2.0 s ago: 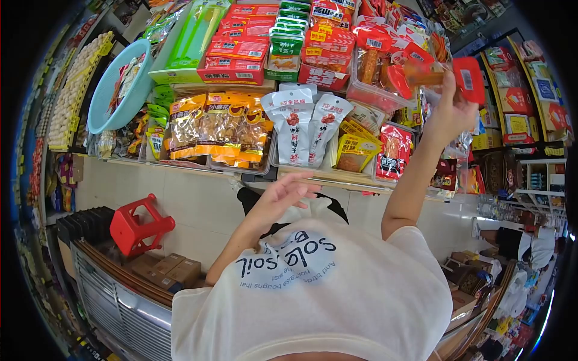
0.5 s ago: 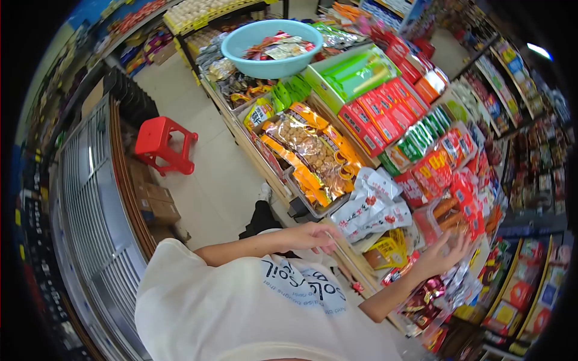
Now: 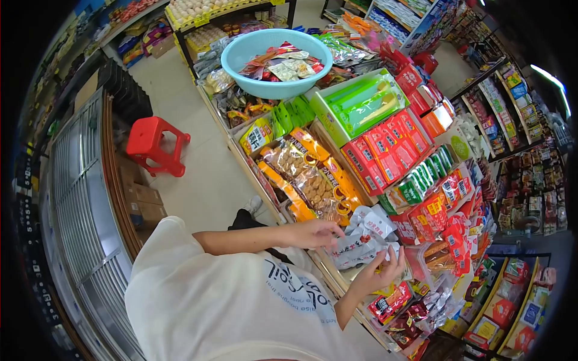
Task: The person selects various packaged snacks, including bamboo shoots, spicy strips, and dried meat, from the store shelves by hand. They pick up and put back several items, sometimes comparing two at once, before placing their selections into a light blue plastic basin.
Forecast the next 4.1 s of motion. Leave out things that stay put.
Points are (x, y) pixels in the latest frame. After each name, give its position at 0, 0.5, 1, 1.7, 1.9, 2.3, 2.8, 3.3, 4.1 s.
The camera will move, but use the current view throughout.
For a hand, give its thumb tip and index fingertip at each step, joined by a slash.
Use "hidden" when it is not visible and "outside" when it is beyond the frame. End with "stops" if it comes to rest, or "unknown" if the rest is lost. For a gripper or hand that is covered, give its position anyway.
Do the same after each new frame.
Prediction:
pair of white and gold snack pouches: (292, 68) (292, 68) (290, 59) (204, 46) (206, 50) (242, 49) (280, 88) (340, 199) (429, 355)
single white and gold snack pouch: hidden hidden hidden (280, 54) (287, 49) (288, 52) (315, 105) (361, 191) (430, 355)
left hand: (336, 242)/(343, 239) (277, 73)/(298, 51) (288, 73)/(300, 67) (203, 47)/(207, 46) (205, 50)/(210, 50) (237, 47)/(249, 50) (277, 86)/(290, 89) (331, 200)/(338, 198) (365, 287)/(368, 278)
right hand: (386, 251)/(391, 246) (373, 213)/(378, 209) (359, 161)/(363, 157) (289, 57)/(287, 49) (295, 53)/(297, 50) (277, 56)/(288, 57) (303, 109)/(320, 108) (325, 217)/(364, 196) (424, 346)/(427, 354)

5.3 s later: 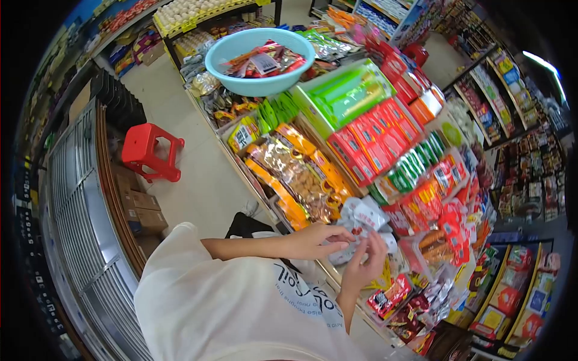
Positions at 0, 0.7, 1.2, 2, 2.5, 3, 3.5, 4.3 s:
long red dried meat packet: (265, 62) (265, 62) (265, 60) (266, 51) (296, 112) (307, 169) (302, 128) (270, 70)
left hand: (345, 249)/(352, 242) (257, 56)/(256, 35) (256, 65)/(265, 60) (231, 24)/(244, 24) (258, 61)/(273, 65) (280, 111)/(292, 119) (226, 82)/(236, 85) (206, 69)/(213, 77)
right hand: (365, 242)/(371, 234) (315, 174)/(320, 167) (302, 178)/(307, 173) (325, 192)/(326, 186) (321, 189)/(329, 181) (299, 183)/(309, 177) (286, 118)/(294, 119) (256, 118)/(270, 111)

